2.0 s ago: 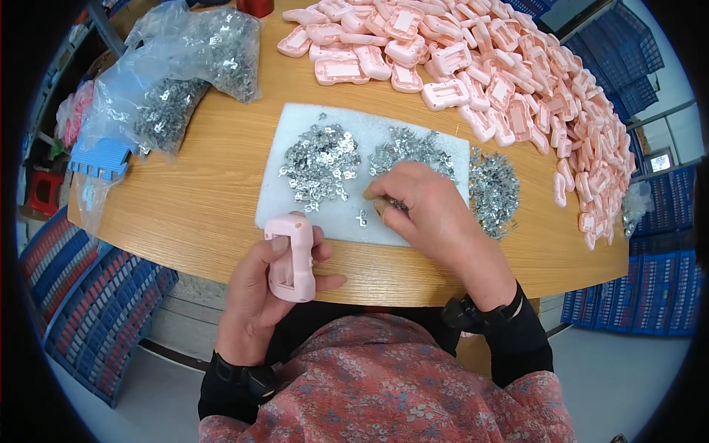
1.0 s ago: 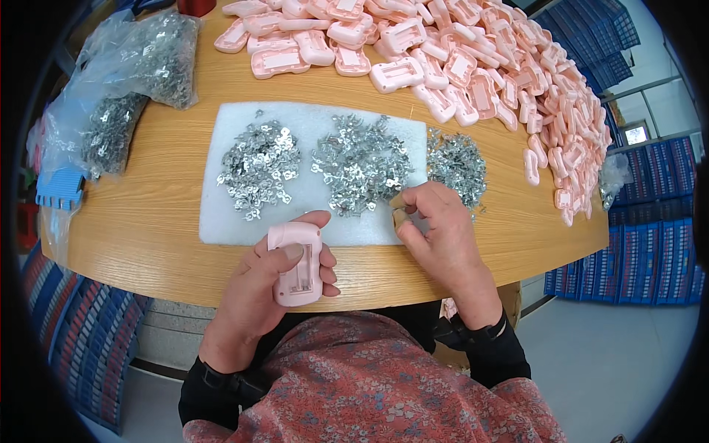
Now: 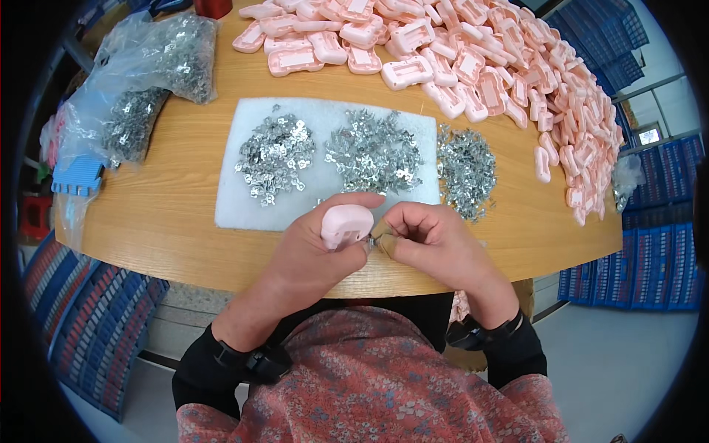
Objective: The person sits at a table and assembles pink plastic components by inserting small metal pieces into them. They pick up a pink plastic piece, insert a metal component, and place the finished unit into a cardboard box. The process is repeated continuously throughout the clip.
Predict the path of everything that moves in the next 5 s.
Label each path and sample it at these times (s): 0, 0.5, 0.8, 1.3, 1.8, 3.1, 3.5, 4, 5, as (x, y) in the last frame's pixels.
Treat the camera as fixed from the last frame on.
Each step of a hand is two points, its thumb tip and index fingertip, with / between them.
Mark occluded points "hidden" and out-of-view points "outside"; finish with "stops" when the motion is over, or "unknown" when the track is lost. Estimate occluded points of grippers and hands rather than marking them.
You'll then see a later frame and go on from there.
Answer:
pink plastic shell: (347, 228) (352, 257) (355, 257) (360, 255) (365, 264) (358, 269) (454, 300) hidden hidden
small metal contact: (371, 240) (366, 233) (365, 233) (367, 230) (375, 238) (388, 249) hidden hidden hidden
left hand: (367, 250)/(378, 206) (341, 211)/(382, 213) (339, 209)/(381, 214) (344, 209)/(382, 211) (354, 217)/(385, 219) (365, 242)/(393, 247) (466, 289)/(467, 270) (436, 92)/(446, 85) (448, 113)/(440, 96)
right hand: (388, 246)/(384, 240) (384, 247)/(385, 231) (384, 248)/(379, 230) (396, 257)/(381, 236) (401, 255)/(401, 234) (396, 251)/(390, 240) (479, 292)/(469, 272) (507, 304)/(508, 299) (521, 319)/(523, 308)

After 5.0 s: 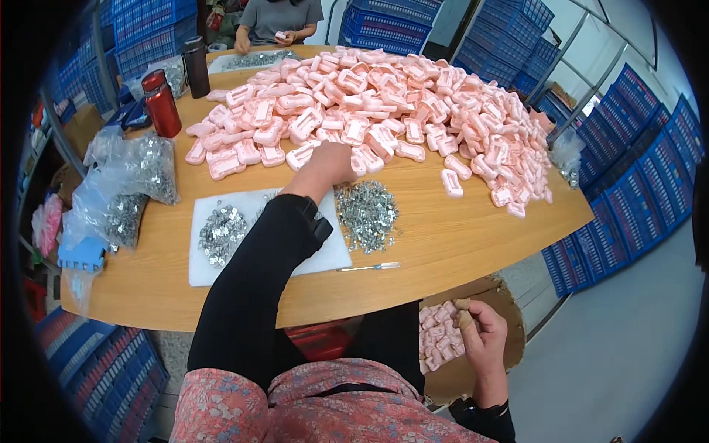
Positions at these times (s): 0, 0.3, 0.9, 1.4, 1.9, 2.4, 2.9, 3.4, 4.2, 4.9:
pink plastic shell: (353, 164) (333, 143) (243, 242) (283, 270) (301, 273) (300, 272) (299, 268) (301, 255) (329, 289) (323, 285)
small metal contact: hidden hidden hidden hidden (322, 269) (319, 268) (322, 265) (339, 263) (358, 280) (343, 272)
left hand: (350, 173)/(343, 162) (331, 164)/(322, 138) (255, 243)/(257, 215) (296, 272)/(298, 250) (313, 269)/(318, 255) (314, 269)/(319, 254) (313, 260)/(314, 253) (292, 236)/(312, 229) (315, 276)/(336, 271) (315, 261)/(337, 260)
right hand: (461, 315)/(461, 306) (434, 324)/(433, 315) (350, 238)/(351, 231) (336, 253)/(337, 248) (333, 271)/(329, 263) (325, 266)/(321, 267) (329, 265)/(323, 261) (343, 266)/(339, 261) (363, 277)/(355, 274) (355, 276)/(359, 267)

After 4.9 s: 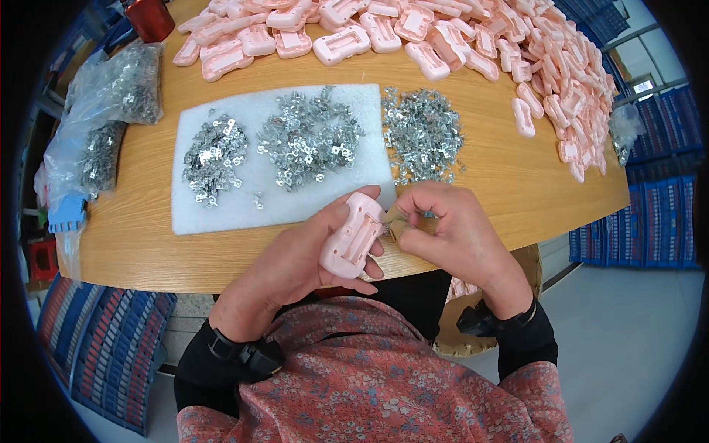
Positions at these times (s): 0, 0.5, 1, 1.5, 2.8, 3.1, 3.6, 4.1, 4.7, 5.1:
pink plastic shell: (352, 236) (359, 240) (361, 243) (362, 244) (273, 270) (247, 269) (226, 222) (249, 218) (271, 233) (279, 237)
small metal contact: hidden hidden hidden hidden hidden hidden (252, 217) (283, 216) (272, 209) (278, 214)
left hand: (346, 206)/(375, 200) (358, 209)/(379, 202) (351, 207)/(379, 212) (357, 230)/(365, 203) (268, 251)/(295, 228) (233, 251)/(258, 220) (233, 215)/(235, 181) (264, 214)/(261, 179) (241, 203)/(280, 186) (254, 205)/(290, 191)
right hand: (403, 235)/(409, 221) (395, 229)/(404, 216) (399, 204)/(402, 191) (383, 227)/(375, 218) (317, 217)/(311, 202) (256, 186)/(253, 176) (273, 220)/(260, 209) (297, 225)/(293, 211) (300, 224)/(296, 203) (306, 224)/(293, 208)

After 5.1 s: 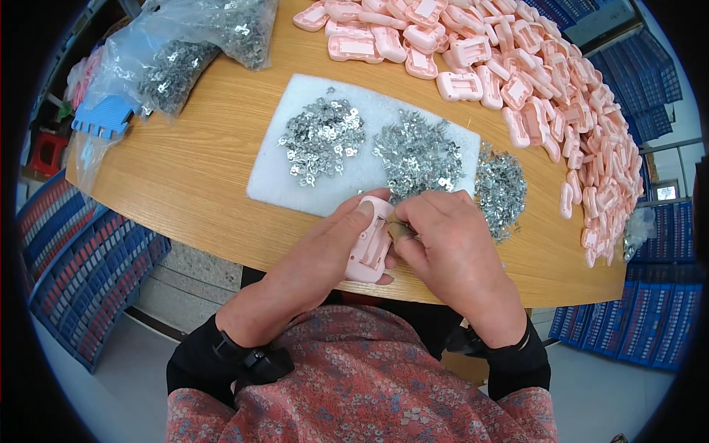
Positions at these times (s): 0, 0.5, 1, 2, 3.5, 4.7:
pink plastic shell: (369, 239) (376, 242) (372, 244) (301, 215) (335, 230) (355, 263)
small metal contact: (383, 219) (404, 221) (391, 225) hidden hidden hidden
left hand: (366, 203)/(385, 200) (370, 203)/(389, 199) (373, 209)/(389, 200) (281, 177)/(310, 166) (317, 190)/(350, 183) (350, 237)/(361, 200)
right hand: (405, 237)/(404, 220) (415, 232)/(414, 213) (406, 241)/(413, 226) (409, 189)/(404, 173) (368, 213)/(373, 201) (380, 233)/(370, 223)

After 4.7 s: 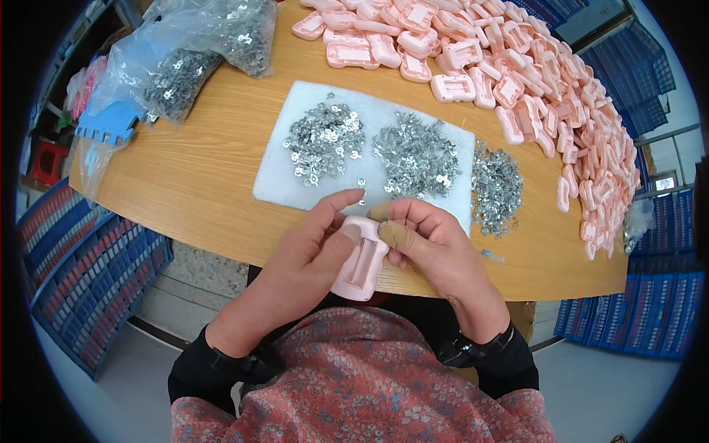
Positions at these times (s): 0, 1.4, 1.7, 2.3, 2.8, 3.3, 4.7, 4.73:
pink plastic shell: (360, 258) (344, 247) (430, 226) (424, 273) (435, 242) (451, 241) (430, 254) (429, 255)
small metal contact: hidden hidden hidden hidden (504, 235) (477, 251) (457, 237) (457, 237)
left hand: (354, 232)/(363, 198) (352, 213)/(385, 222) (408, 216)/(413, 193) (439, 261)/(442, 251) (458, 242)/(455, 220) (479, 244)/(470, 216) (433, 210)/(451, 225) (433, 211)/(451, 227)
right hand: (383, 227)/(373, 219) (394, 270)/(406, 235) (436, 271)/(458, 239) (520, 237)/(524, 229) (508, 245)/(510, 241) (486, 254)/(476, 250) (474, 250)/(474, 238) (473, 251)/(473, 238)

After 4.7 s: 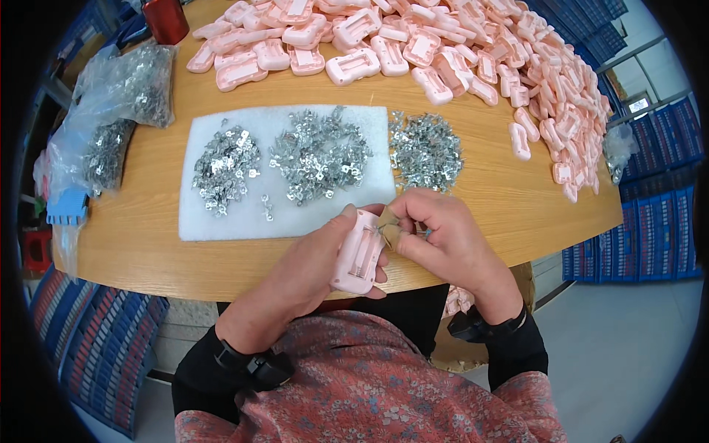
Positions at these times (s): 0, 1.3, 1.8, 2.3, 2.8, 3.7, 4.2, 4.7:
pink plastic shell: (358, 251) (366, 262) (367, 257) (332, 254) (331, 244) (505, 295) hidden hidden
pink plastic shell: (352, 66) (352, 66) (352, 66) (352, 66) (352, 66) (352, 57) (341, 60) (260, 197)
left hand: (345, 206)/(380, 214) (361, 226)/(377, 215) (354, 233)/(372, 209) (337, 217)/(370, 222) (329, 210)/(355, 206) (345, 65)/(340, 51) (339, 69)/(324, 52) (261, 193)/(276, 154)
right hand: (399, 238)/(396, 224) (383, 252)/(378, 230) (392, 244)/(386, 221) (376, 244)/(375, 213) (361, 271)/(357, 242) (517, 302)/(521, 289) (513, 245)/(515, 232) (408, 156)/(405, 144)

